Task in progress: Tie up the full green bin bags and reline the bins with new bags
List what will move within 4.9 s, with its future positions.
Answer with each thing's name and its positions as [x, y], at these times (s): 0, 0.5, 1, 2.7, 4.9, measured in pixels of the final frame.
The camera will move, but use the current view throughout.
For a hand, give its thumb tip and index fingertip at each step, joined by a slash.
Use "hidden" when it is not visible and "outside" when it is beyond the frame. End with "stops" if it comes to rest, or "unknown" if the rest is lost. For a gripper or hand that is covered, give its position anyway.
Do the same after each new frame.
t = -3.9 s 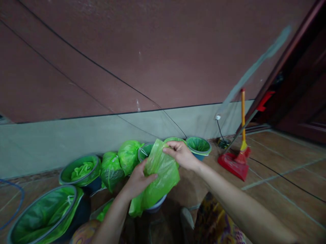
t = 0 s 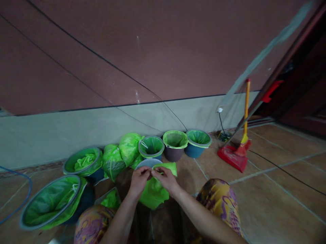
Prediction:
green plastic bin bag: [155, 190] [154, 186] [154, 185] [157, 190] [143, 186]
left hand: [153, 170]/[153, 172] [155, 176]/[154, 175] [153, 173]/[150, 176] [153, 175]/[150, 178] [128, 165]/[132, 173]
right hand: [151, 173]/[152, 174] [153, 172]/[155, 174] [155, 169]/[156, 173] [155, 167]/[157, 169] [150, 186]/[150, 173]

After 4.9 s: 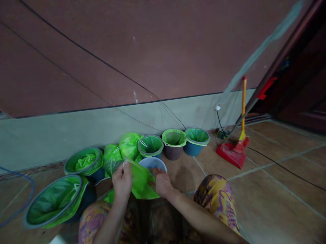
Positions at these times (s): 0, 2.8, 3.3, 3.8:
green plastic bin bag: [143, 182] [157, 185] [153, 153] [153, 173]
left hand: [128, 162]/[132, 169] [133, 176]/[131, 167] [104, 168]/[106, 160] [115, 187]/[116, 179]

